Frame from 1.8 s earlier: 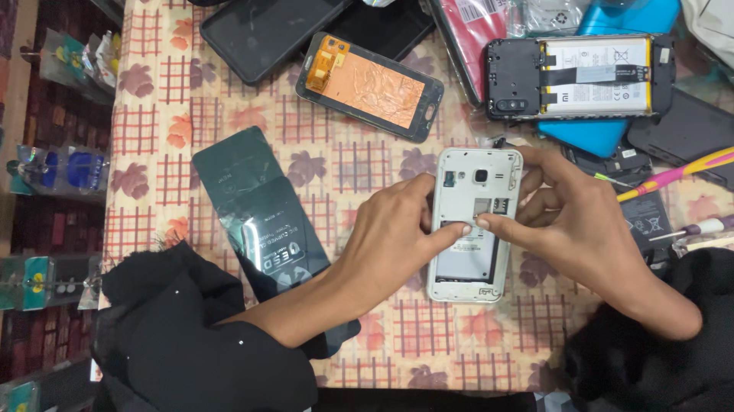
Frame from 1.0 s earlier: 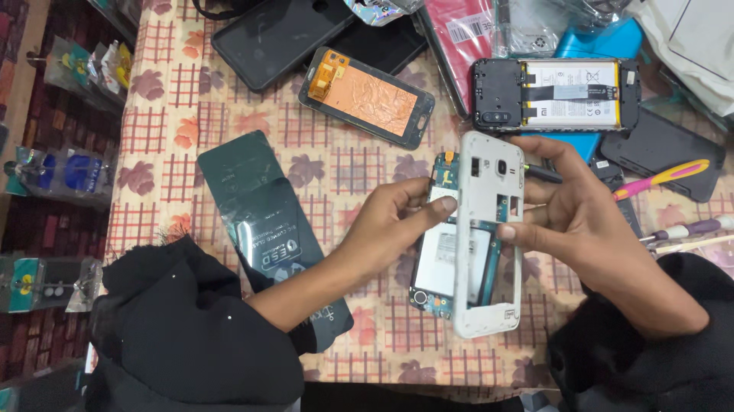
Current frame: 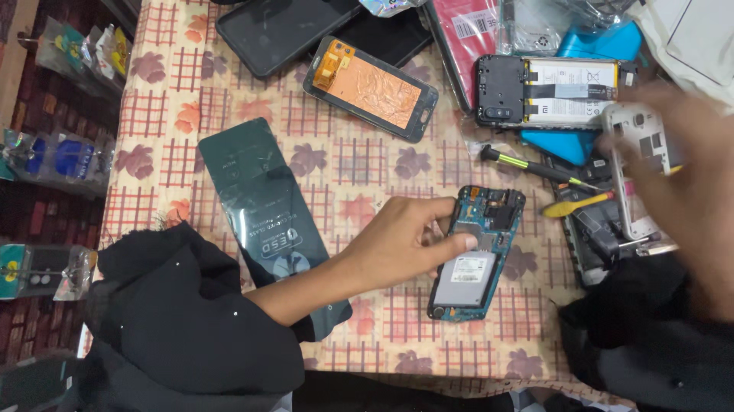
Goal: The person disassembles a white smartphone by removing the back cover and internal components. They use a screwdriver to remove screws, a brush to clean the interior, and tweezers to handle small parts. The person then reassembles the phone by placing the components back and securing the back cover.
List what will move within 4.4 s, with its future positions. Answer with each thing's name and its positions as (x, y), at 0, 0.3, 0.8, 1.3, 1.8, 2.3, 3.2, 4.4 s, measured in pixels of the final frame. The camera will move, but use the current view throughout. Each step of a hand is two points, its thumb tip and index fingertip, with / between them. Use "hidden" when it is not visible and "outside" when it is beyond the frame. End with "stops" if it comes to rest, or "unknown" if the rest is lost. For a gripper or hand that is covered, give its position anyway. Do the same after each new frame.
black phone chassis with silver battery bay: (476, 254) (479, 279) (467, 246) (460, 234) stops
blue L-shaped circuit board: (485, 222) (484, 243) (466, 210) (460, 198) (461, 197) (461, 194) (483, 194) (731, 82)
left hand: (469, 243)/(469, 234) (477, 278)/(465, 259) (454, 246)/(456, 217) (450, 231)/(445, 205) (449, 228)/(440, 208) (455, 240)/(449, 197) (452, 243)/(443, 189) (452, 244)/(439, 202)
right hand: (606, 159)/(613, 111) (493, 231)/(487, 203) (496, 245)/(490, 227) (482, 313)/(469, 286) (457, 298)/(469, 277) (468, 314)/(466, 282) (473, 309)/(468, 278) (694, 176)/(703, 149)

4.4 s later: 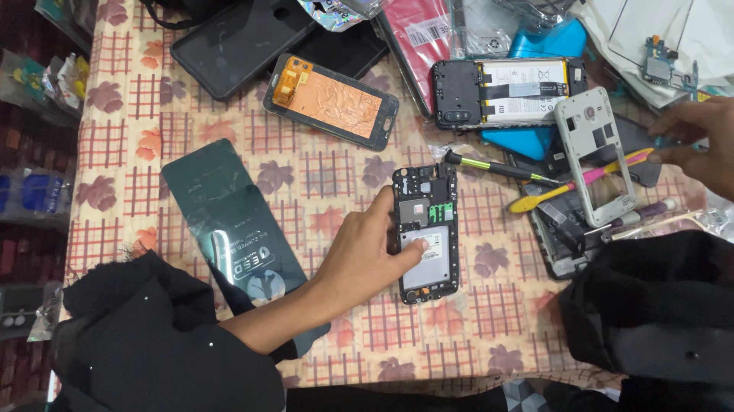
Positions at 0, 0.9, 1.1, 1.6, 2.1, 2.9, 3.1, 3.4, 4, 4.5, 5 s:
white phone back frame: (595, 157) (595, 157) (595, 157) (595, 157) (588, 147) (638, 97) (587, 122) (511, 174) (460, 240) (457, 246) (497, 239)
black phone chassis with silver battery bay: (427, 233) (440, 231) (438, 233) (431, 250) (426, 248) (421, 221) (429, 237) (434, 253) (443, 251) (448, 257) (445, 248)
left hand: (420, 244)/(404, 204) (425, 227)/(426, 216) (424, 226)/(423, 219) (423, 237)/(423, 218) (428, 256)/(420, 214) (413, 233)/(411, 178) (420, 247)/(420, 208) (429, 255)/(424, 229) (423, 241)/(432, 215) (425, 249)/(441, 222) (425, 253)/(431, 231)
right hand: (644, 158)/(649, 132) (453, 259)/(460, 229) (446, 261)/(450, 221) (439, 277)/(441, 231) (544, 199)/(553, 153) (664, 77)/(657, 71) (621, 93)/(615, 91) (536, 149)/(537, 133) (470, 226)/(495, 163) (464, 234)/(489, 176) (521, 220)/(551, 169)

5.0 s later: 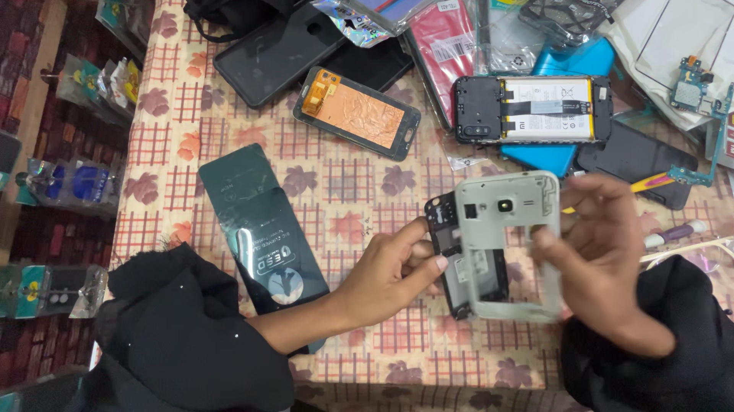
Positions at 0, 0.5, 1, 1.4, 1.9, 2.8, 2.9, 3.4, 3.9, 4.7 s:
white phone back frame: (509, 246) (669, 117) (616, 129) stops
black phone chassis with silver battery bay: (461, 256) (463, 278) (458, 277) (455, 278) stops
yellow and pink toothbrush: (637, 187) (637, 187) (595, 196) (536, 189) (507, 230) (503, 234) (506, 209) (529, 205) (537, 240) (536, 292)
left hand: (441, 260)/(449, 240) (442, 276)/(446, 225) (447, 292)/(452, 244) (462, 370)/(468, 301) (446, 349)/(458, 301) (441, 349)/(454, 304) (440, 346)/(452, 304) (440, 351)/(455, 312) (445, 349)/(457, 268) (443, 359)/(454, 255)
right hand: (539, 233)/(572, 185) (706, 96)/(728, 74) (596, 234)/(589, 199) (536, 215)/(516, 204) (517, 263)/(505, 247) (522, 250)/(510, 245) (536, 236)/(523, 238) (559, 237)/(554, 232) (552, 279)/(540, 274) (537, 321)/(526, 323)

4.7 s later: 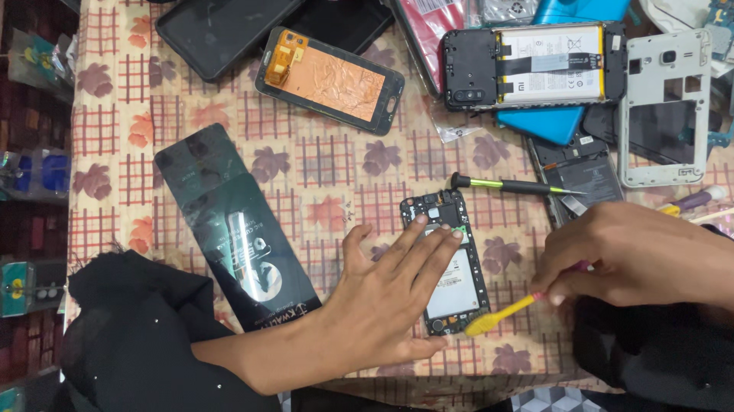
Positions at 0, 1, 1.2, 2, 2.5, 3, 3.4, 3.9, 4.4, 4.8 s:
black phone chassis with silver battery bay: (445, 263) (440, 266) (441, 265) (446, 261) (434, 248) stops
yellow and pink toothbrush: (541, 294) (528, 214) (530, 214) (521, 213) (483, 227) (482, 229) (510, 227) (526, 214) (539, 234) (542, 228)
left hand: (439, 349)/(448, 240) (435, 355)/(451, 238) (432, 355)/(452, 231) (438, 355)/(452, 259) (435, 337)/(454, 315) stops
right hand: (542, 304)/(529, 306) (544, 232)/(531, 227) (543, 219)/(530, 218) (533, 220)/(520, 209) (515, 231)/(490, 227) (512, 232)/(490, 229) (532, 229)/(509, 224) (535, 225)/(522, 206) (545, 241)/(530, 237) (551, 235)/(542, 229)

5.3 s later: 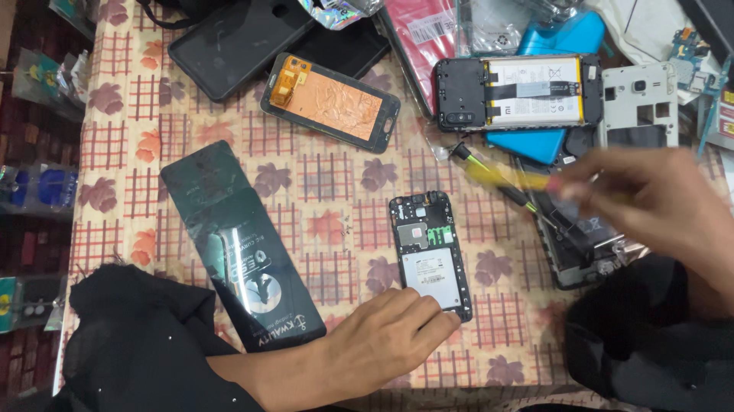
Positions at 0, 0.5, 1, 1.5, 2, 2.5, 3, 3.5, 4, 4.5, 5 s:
white phone back frame: (639, 122) (639, 122) (639, 122) (639, 122) (639, 122) (639, 122) (639, 122) (639, 122) (639, 122) (647, 105) (657, 112)
yellow and pink toothbrush: (550, 183) (558, 175) (582, 182) stops
left hand: (428, 340)/(449, 320) (388, 229)/(379, 208) (352, 226)/(363, 157) (345, 219)/(356, 187) (335, 210)/(341, 203) (338, 205)/(347, 195) (331, 192)/(333, 182) (326, 149)/(321, 129) (401, 218)/(387, 163) (430, 324)/(433, 206) (425, 324)/(429, 202)
right hand: (572, 196)/(561, 193) (564, 180)/(586, 151) outside outside (591, 308)/(558, 292) (595, 332)/(574, 305) (602, 293)/(601, 256) (581, 393)/(578, 350) (626, 177)/(634, 147) (668, 111)/(705, 85) (682, 105)/(714, 90)

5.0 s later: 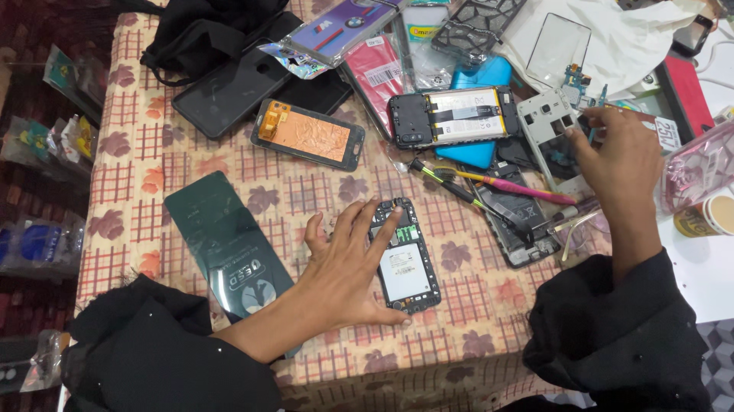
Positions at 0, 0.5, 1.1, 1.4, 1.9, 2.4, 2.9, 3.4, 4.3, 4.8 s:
white phone back frame: (555, 137) (557, 138) (557, 138) (562, 136) (608, 191) (516, 185) (509, 204) (507, 207) (539, 182) (544, 170)
blue L-shaped circuit board: (583, 92) (583, 92) (583, 92) (583, 91) (572, 170) (478, 159) (475, 150) (467, 175) (457, 177) (459, 178)
glossy black screen protector pack: (250, 284) (250, 284) (250, 284) (250, 284) (250, 284) (298, 251) (310, 249) stops
dark green screen protector sheet: (203, 203) (203, 203) (203, 203) (203, 203) (203, 203) (211, 212) (211, 218) stops
left hand: (400, 327)/(391, 213) (404, 322)/(395, 213) (352, 214)/(331, 157) (333, 196)/(315, 144) (343, 206)/(332, 157) (481, 193)/(459, 144) (456, 157)/(453, 143) (461, 172)/(455, 167) (453, 185)/(452, 173) (463, 204)/(455, 201)
right hand: (570, 131)/(588, 119) (547, 154)/(546, 145) (577, 172)/(580, 154) (580, 151)/(583, 135) (674, 108)/(656, 107) (578, 138)/(565, 134) (503, 208)/(580, 111) (481, 202)/(538, 121) (565, 168)/(601, 140) (568, 156)/(600, 153)

